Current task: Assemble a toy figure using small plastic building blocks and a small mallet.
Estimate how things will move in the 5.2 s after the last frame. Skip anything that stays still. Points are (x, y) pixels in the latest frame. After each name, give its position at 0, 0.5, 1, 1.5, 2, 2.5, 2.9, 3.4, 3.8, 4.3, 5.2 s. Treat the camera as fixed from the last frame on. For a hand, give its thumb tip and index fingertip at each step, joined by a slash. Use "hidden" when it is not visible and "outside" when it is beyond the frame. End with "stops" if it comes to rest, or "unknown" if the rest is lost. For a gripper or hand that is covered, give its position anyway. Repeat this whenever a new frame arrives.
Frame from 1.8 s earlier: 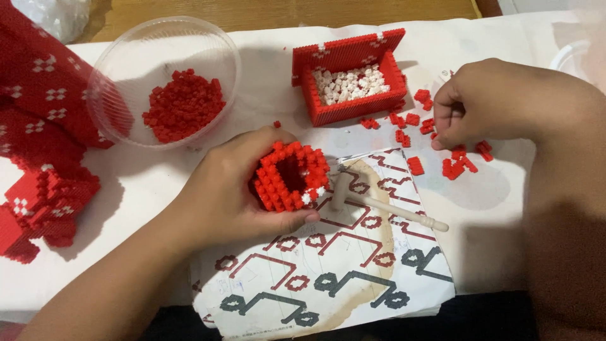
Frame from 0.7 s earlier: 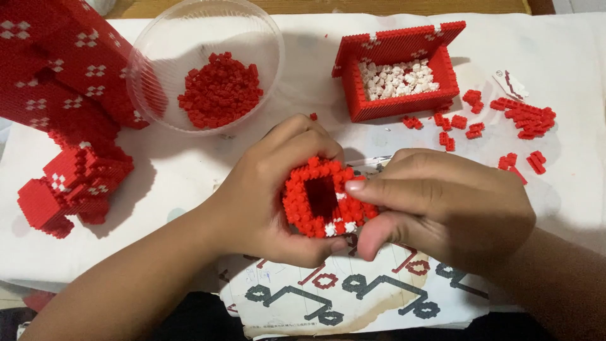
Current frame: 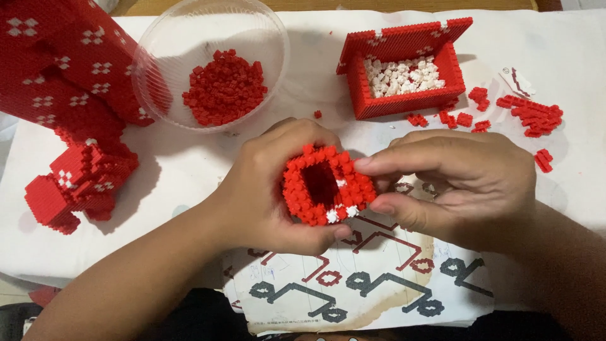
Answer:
hollow red block assembly with white accents: (328, 187) (332, 192) (332, 193) (334, 190) (335, 186) (333, 177) (333, 178) (330, 185) (304, 199) (299, 223) (332, 198)
small red block piece: (365, 188) (373, 192) (371, 191) (372, 186) (372, 179) (368, 167) (365, 180) (364, 199) hidden hidden hidden
left hand: (348, 237)/(335, 159) (352, 244)/(337, 165) (352, 245)/(338, 164) (343, 228)/(338, 160) (349, 222)/(339, 151) (348, 196)/(331, 138) (363, 178)/(341, 131) (344, 172)/(345, 147) (329, 190)/(331, 178) (312, 224)/(303, 204) (291, 165)/(370, 171)
right hand: (371, 208)/(369, 163) (382, 217)/(377, 166) (379, 211)/(375, 163) (374, 208)/(376, 171) (379, 197)/(372, 157) (371, 188)/(366, 152) (360, 199)/(359, 160) (357, 229)/(359, 187) (377, 303)/(372, 202) (374, 283)/(373, 198) (362, 232)/(375, 134)

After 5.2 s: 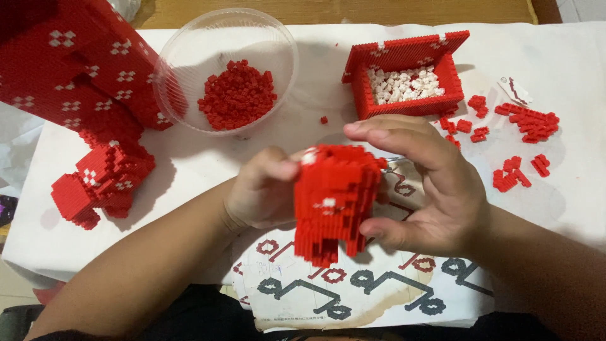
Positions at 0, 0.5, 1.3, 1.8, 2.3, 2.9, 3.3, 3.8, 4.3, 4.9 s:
hollow red block assembly with white accents: (335, 201) (350, 204) (347, 201) (342, 210) (341, 212) (296, 134) (280, 127) (267, 133) (233, 128) (325, 237)
small white mallet: hidden hidden hidden hidden hidden (407, 215) (419, 212) (432, 218) (432, 218) hidden
left hand: (297, 169)/(372, 176) (347, 189)/(374, 157) (348, 197)/(367, 157) (350, 281)/(359, 165) (346, 273)/(363, 159) (301, 160)/(331, 129) (264, 130)/(289, 98) (258, 153)/(310, 104) (241, 171)/(251, 79) (321, 269)/(354, 185)
right hand: (363, 233)/(376, 140) (366, 216)/(394, 163) (366, 220)/(385, 161) (374, 261)/(375, 227) (367, 266)/(373, 223) (395, 163)/(395, 158) (391, 225)/(402, 204) (403, 147)/(418, 140) (367, 174)/(364, 162) (348, 184)/(351, 184)

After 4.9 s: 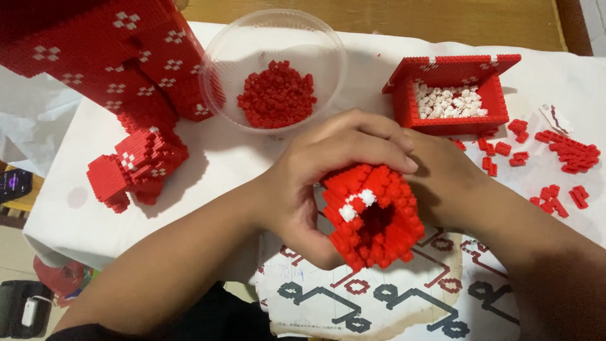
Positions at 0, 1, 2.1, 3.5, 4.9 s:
hollow red block assembly with white accents: (371, 214) (385, 191) (370, 138) (368, 140) (394, 191)
left hand: (362, 245)/(406, 168) (378, 255)/(410, 149) (379, 178)/(382, 104) (382, 182)/(389, 114) (374, 233)/(419, 158)
right hand: (377, 177)/(378, 178) (397, 171)/(389, 169) (396, 206)/(389, 208) (391, 217)/(386, 213) (381, 225)/(390, 214)

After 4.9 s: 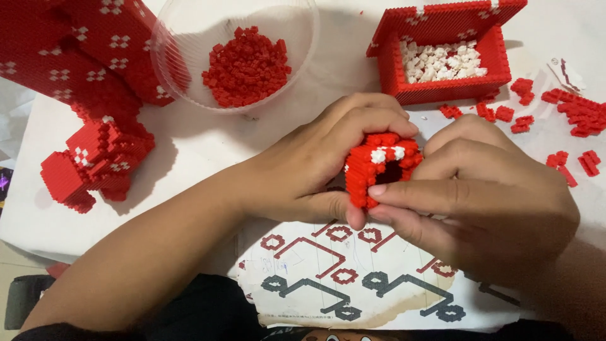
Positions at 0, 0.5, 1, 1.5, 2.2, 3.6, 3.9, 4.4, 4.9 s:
hollow red block assembly with white accents: (381, 170) (381, 173) (381, 174) (385, 175) (378, 171) (375, 225) (374, 225) (374, 229) (368, 220)
left hand: (353, 224)/(409, 130) (353, 222)/(409, 133) (351, 222)/(410, 138) (357, 227)/(416, 146) (332, 168)/(385, 122) (369, 212)/(412, 180) (367, 212)/(405, 187) (365, 215)/(410, 182) (357, 207)/(394, 177)
right hand: (369, 209)/(377, 197) (370, 209)/(382, 198) (369, 211)/(383, 199) (379, 202)/(392, 204) (375, 234)/(414, 107) (336, 252)/(374, 183) (336, 250)/(369, 184) (335, 259)/(376, 185) (337, 274)/(365, 177)

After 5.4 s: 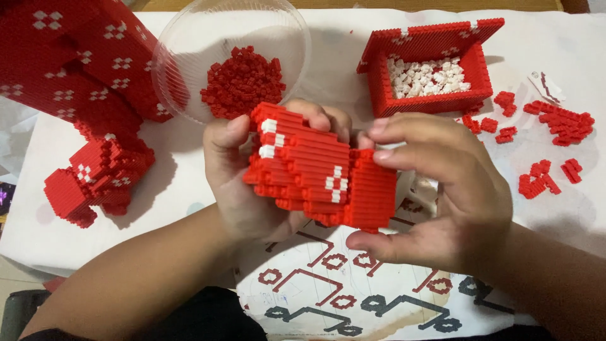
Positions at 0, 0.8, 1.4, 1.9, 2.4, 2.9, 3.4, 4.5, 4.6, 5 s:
hollow red block assembly with white accents: (320, 170) (335, 189) (376, 188) (369, 189) (361, 179) (360, 182) (360, 184) (363, 197) (362, 197) (366, 179)
left hand: (243, 120)/(319, 131) (324, 172)/(366, 165) (382, 240)/(360, 129) (397, 251)/(382, 136) (387, 218)/(374, 138) (380, 215)/(372, 143) (387, 225)/(373, 145) (386, 234)/(379, 156) (387, 239)/(379, 156) (365, 228)/(375, 169)
right hand: (344, 246)/(386, 155) (366, 276)/(403, 172) (383, 264)/(424, 146) (406, 207)/(417, 164) (410, 180)/(409, 153) (409, 180)/(404, 158) (406, 180)/(406, 160) (411, 198)/(402, 185) (412, 196)/(402, 181) (416, 248)/(427, 139)

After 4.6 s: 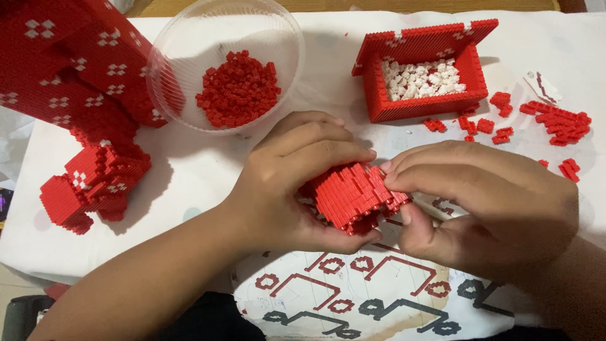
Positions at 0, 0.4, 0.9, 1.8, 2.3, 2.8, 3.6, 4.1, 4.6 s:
hollow red block assembly with white accents: (355, 197) (358, 178) (387, 198) (399, 145) (404, 175) (403, 208) (409, 203) stops
small white mallet: (436, 202) (436, 202) (436, 202) (436, 202) (477, 194) (486, 189) (577, 188) (506, 213) (550, 190)
left hand: (380, 238)/(370, 155) (356, 228)/(366, 169) (350, 231)/(363, 133) (374, 166)/(417, 102) (410, 228)/(428, 141) (407, 253)/(441, 187) (404, 256)/(438, 177) (409, 255)/(442, 181) (406, 253)/(438, 173)
right hand: (404, 195)/(393, 181) (409, 247)/(419, 138) (399, 257)/(411, 139) (433, 308)/(418, 246) (458, 236)/(458, 199) (500, 202)/(507, 190) (568, 238)/(525, 233) (552, 248)/(518, 236) (566, 253)/(512, 247)

